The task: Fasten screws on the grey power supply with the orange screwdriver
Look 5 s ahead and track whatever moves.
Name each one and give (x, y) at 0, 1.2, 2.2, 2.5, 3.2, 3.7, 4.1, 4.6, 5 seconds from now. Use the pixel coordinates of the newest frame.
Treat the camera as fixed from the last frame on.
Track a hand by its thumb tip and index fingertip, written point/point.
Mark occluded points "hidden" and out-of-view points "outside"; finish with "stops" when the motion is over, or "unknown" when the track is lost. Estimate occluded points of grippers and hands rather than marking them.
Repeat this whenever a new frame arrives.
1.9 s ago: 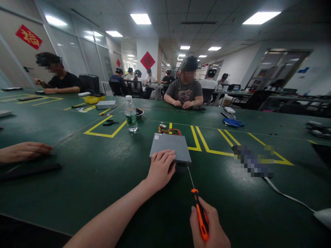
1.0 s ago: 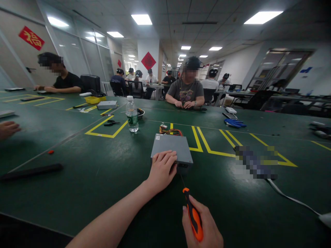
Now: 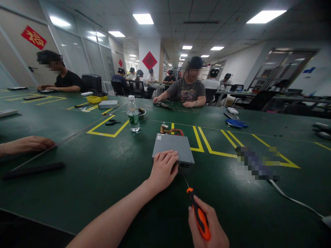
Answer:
orange and black screwdriver: (195, 207) (194, 206) (188, 206) (189, 206) stops
right hand: (193, 209)/(194, 198) (193, 209)/(195, 197) (181, 211)/(183, 200) (186, 207)/(189, 198) (186, 209)/(188, 196) (186, 208)/(188, 194) (186, 206)/(190, 193) (184, 207)/(189, 193) (186, 208)/(187, 194)

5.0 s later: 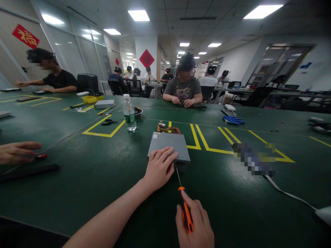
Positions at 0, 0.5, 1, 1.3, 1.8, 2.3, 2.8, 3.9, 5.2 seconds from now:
orange and black screwdriver: (185, 203) (155, 204) (154, 199) (158, 207) (200, 203) (206, 200) (202, 200) (203, 201) (205, 201)
left hand: (173, 163)/(178, 155) (173, 163)/(178, 155) (158, 156)/(164, 154) (147, 176)/(153, 173) (163, 188)/(167, 184) (166, 187)/(168, 183) (164, 185)/(169, 177) (165, 186)/(171, 176) (168, 186)/(175, 179)
right hand: (181, 206)/(182, 192) (164, 209)/(168, 195) (143, 236)/(139, 208) (151, 233)/(144, 220) (213, 217)/(206, 204) (224, 211)/(215, 200) (222, 209)/(212, 200) (223, 210)/(214, 200) (224, 211)/(215, 200)

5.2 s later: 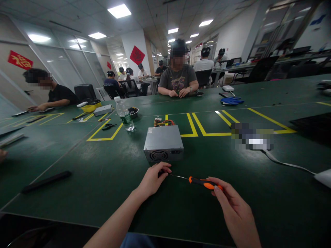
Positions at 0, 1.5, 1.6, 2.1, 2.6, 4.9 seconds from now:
orange and black screwdriver: (199, 182) (198, 187) (198, 187) (200, 193) (195, 188) hidden
small metal screw: (170, 174) (169, 174) (169, 174) (159, 160) (160, 162) (176, 181)
left hand: (166, 174)/(171, 167) (166, 175)/(171, 169) (166, 175)/(171, 169) (156, 162)/(159, 158) (158, 165)/(161, 163) (176, 177)/(176, 178)
right hand: (216, 187)/(210, 180) (207, 193)/(202, 185) (207, 194)/(202, 185) (202, 196)/(199, 192) (199, 189)/(196, 185) unknown

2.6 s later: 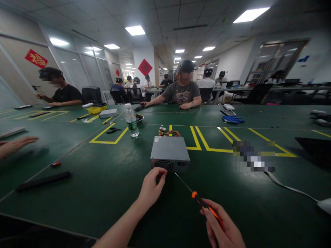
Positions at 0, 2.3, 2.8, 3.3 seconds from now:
small metal screw: (166, 173) (183, 194) (181, 192) hidden
left hand: (164, 176)/(167, 174) (183, 190)/(182, 192) (182, 191)/(182, 185) (174, 175)/(175, 168)

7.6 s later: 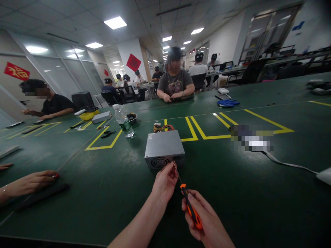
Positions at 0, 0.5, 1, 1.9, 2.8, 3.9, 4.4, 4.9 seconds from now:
orange and black screwdriver: (188, 199) (189, 198) (189, 199) (188, 197) (186, 195) (181, 194) stops
left hand: (173, 164)/(173, 163) (168, 163)/(173, 163) (170, 160)/(171, 161) (173, 160)/(175, 161) (161, 162)/(164, 162) (167, 160)/(169, 147) stops
right hand: (187, 192)/(184, 196) (187, 190)/(185, 196) (187, 192)/(186, 197) (187, 189)/(185, 194) (184, 190)/(183, 190) (180, 182)/(177, 184) (178, 184)/(176, 182) (179, 181)/(175, 182)

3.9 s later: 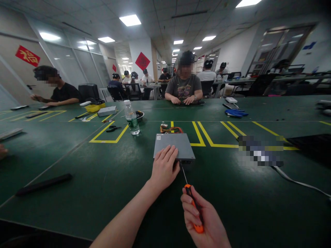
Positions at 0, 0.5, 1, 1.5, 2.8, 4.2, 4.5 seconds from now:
orange and black screwdriver: (191, 200) (191, 200) (190, 201) (191, 201) (203, 210) hidden (205, 201)
left hand: (177, 163)/(180, 150) (177, 163)/(181, 151) (177, 163)/(181, 150) (177, 163)/(181, 151) (178, 162)/(179, 151) (195, 181)/(202, 179) (198, 181)/(204, 179)
right hand: (190, 187)/(187, 189) (188, 189)/(186, 187) (189, 186)/(186, 186) (187, 186)/(186, 188) (201, 196)/(196, 194) unknown

